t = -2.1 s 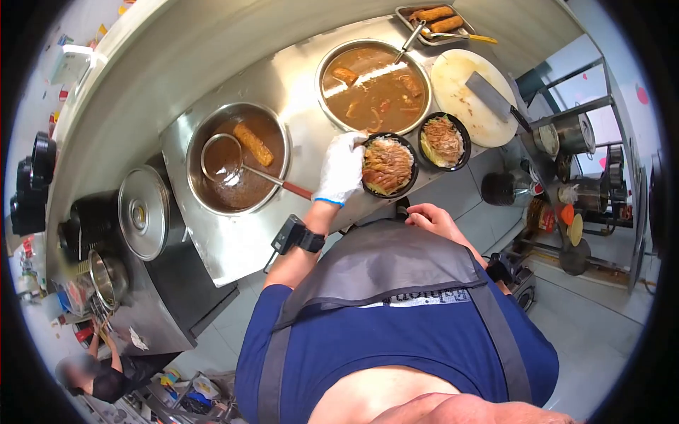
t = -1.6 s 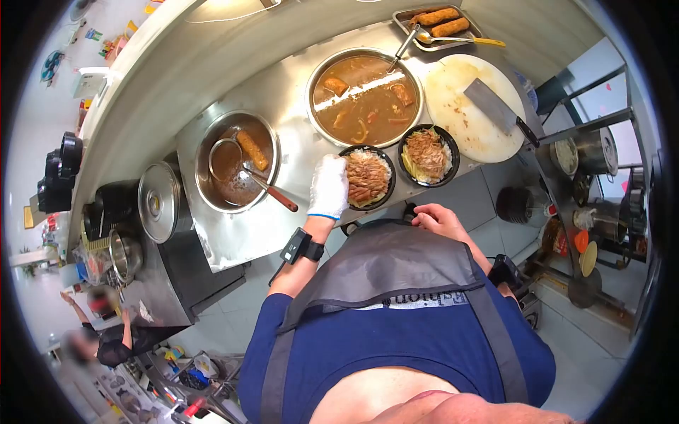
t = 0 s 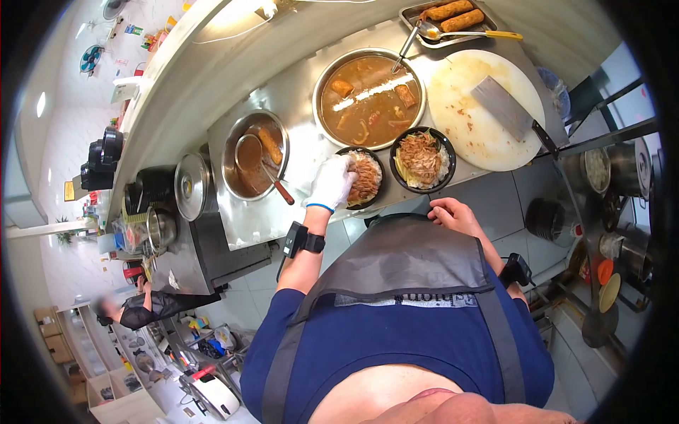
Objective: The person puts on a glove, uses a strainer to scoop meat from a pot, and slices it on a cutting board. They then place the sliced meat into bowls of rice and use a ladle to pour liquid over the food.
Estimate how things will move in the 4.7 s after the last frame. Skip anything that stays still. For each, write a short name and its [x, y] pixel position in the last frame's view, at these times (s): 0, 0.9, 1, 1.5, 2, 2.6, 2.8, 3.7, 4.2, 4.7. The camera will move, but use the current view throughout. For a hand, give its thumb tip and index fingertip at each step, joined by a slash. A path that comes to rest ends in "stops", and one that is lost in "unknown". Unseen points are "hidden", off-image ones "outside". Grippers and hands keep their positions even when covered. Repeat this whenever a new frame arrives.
metal strainer: [401, 58] [401, 58] [401, 58] [401, 58] [401, 58] [401, 58] [401, 58] [400, 64] [387, 59] [383, 71]
small meat scrap: hidden hidden hidden [326, 167] [441, 89] [455, 86] stops
left hand: [354, 174]/[351, 164] [361, 167]/[359, 164] [359, 167]/[356, 164] [324, 158]/[323, 153] [437, 82]/[434, 82] [451, 80]/[444, 74] [380, 110]/[377, 103] [316, 153]/[327, 144] [296, 150]/[310, 141] [300, 136]/[314, 129]

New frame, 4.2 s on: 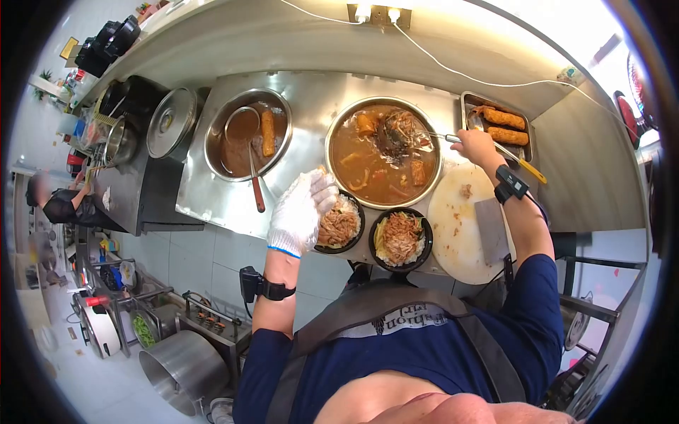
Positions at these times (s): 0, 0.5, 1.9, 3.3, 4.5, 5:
metal strainer: [430, 135] [420, 146] [431, 152] [425, 162] [422, 157] [434, 163]
short braised meat roll piece: [365, 124] [365, 124] hidden [394, 139] [377, 136] [383, 152]
left hand: [302, 178]/[319, 174] [315, 169]/[331, 167] [314, 164]/[329, 162] [341, 139]/[347, 135] [379, 148]/[375, 136] [398, 171]/[404, 147]
right hand: [451, 150]/[463, 143] [440, 167]/[447, 173] [449, 182]/[456, 187] [438, 185]/[440, 193] [442, 181]/[448, 180] [475, 168]/[478, 153]

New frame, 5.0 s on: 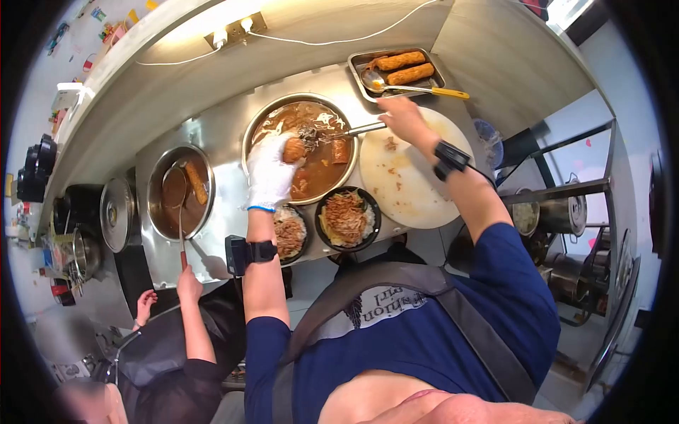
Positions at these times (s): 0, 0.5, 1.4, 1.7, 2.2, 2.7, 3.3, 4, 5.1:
cleaver with black handle: [439, 160] [455, 167] [471, 165] [466, 163] [443, 165] [463, 163] [471, 174] [481, 172] [468, 186]
short braised meat roll piece: [294, 149] [435, 177] [424, 182] [422, 183] [425, 178] [432, 177] [433, 181] [434, 185] hidden
left hand: [304, 161]/[297, 137] [429, 179]/[437, 166] [426, 195]/[422, 184] [424, 195]/[422, 185] [432, 186]/[426, 177] [432, 197]/[435, 190] [426, 188]/[419, 180] [433, 199]/[434, 192] [444, 106]/[444, 101]
right hand: [383, 120]/[380, 104] [468, 195]/[475, 193] [477, 189]/[478, 185] [472, 188]/[477, 183] [450, 200]/[457, 193] [467, 185]/[470, 179] [464, 213]/[466, 197] [474, 197]/[476, 188] [467, 204]/[471, 195]

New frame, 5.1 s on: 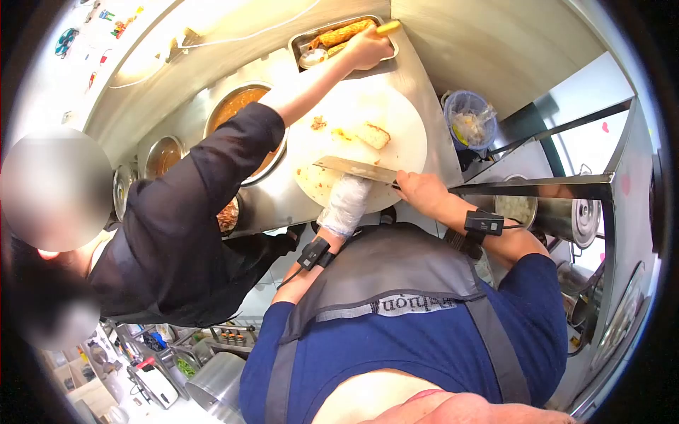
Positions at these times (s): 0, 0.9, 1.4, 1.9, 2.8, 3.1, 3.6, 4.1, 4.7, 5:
cleaver with black handle: [363, 171] [356, 171] [356, 169] [355, 171] [353, 172] [353, 174] [352, 175] [349, 177] [348, 178] [362, 159]
left hand: [376, 75]/[378, 70] [365, 185]/[372, 174] [366, 194]/[363, 171] [356, 224]/[348, 205] [372, 195]/[369, 171] [371, 196]/[369, 174] [367, 194]/[370, 176] [364, 193]/[370, 179] [357, 195]/[367, 185] [356, 188]/[362, 181]
right hand: [399, 191]/[406, 181] [390, 189]/[399, 180] [390, 192]/[399, 181] [389, 194]/[398, 185] [387, 194]/[398, 186] [386, 196]/[397, 189] [386, 199]/[395, 190] [383, 203]/[393, 194] [382, 200]/[394, 192] [387, 181]/[401, 179]

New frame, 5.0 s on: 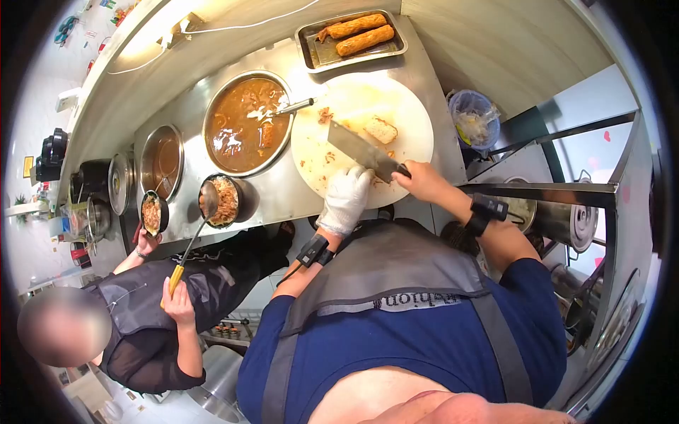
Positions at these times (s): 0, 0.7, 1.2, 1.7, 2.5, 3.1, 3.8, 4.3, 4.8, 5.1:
cleaver with black handle: [368, 154] [374, 147] [444, 178] [417, 191] [415, 199] [370, 196] [223, 208] [281, 182] [371, 168] [421, 171]
bunch of meat roll slices: [376, 159] [380, 158] [383, 157] [382, 161] [375, 171] [370, 166] [219, 194] [223, 191] [222, 187] [221, 193]
left hand: [362, 184]/[368, 176] [333, 133]/[356, 131] [381, 187]/[380, 178] [379, 176]/[382, 149] [372, 165]/[372, 140] [375, 178]/[374, 154] [212, 187]/[203, 179] [201, 191]/[191, 183] [219, 195]/[209, 181] [295, 169]/[298, 148]
right hand: [393, 177]/[407, 177] [400, 167]/[409, 180] [448, 205]/[446, 221] [420, 217]/[417, 230] [410, 226]/[405, 238] [366, 220]/[367, 233] [243, 217]/[253, 225] [308, 203]/[317, 215] [388, 199]/[389, 215] [428, 198]/[426, 213]

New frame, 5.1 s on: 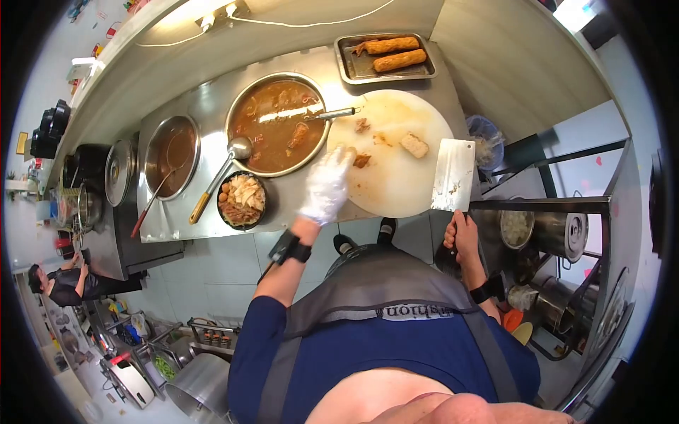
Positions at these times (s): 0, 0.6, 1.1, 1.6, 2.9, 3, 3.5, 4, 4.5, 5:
cleaver with black handle: [454, 184] [431, 176] [445, 169] [415, 179] [433, 161] [430, 159] [447, 166] [447, 166] hidden hidden
short braised meat roll piece: [362, 160] [402, 155] [400, 171] [380, 163] [278, 135] [278, 135] hidden hidden hidden hidden
half meat roll with pale cut face: [415, 145] [408, 147] [392, 152] [377, 157] [288, 127] stops
left hand: [342, 172]/[348, 153] [404, 151]/[410, 140] [396, 167]/[396, 168] [375, 163]/[376, 149] [318, 110]/[319, 107] [350, 109]/[364, 111] [392, 107]/[392, 112] [421, 117]/[414, 118] [440, 116]/[418, 103] [459, 139]/[454, 112]
right hand: [457, 209]/[455, 222] [443, 198]/[448, 209] [457, 193]/[461, 204] [434, 200]/[440, 207] [452, 181]/[454, 186] [453, 177]/[459, 173] [418, 169]/[423, 156] [447, 139]/[442, 138] [460, 127]/[419, 128] [472, 135]/[426, 128]

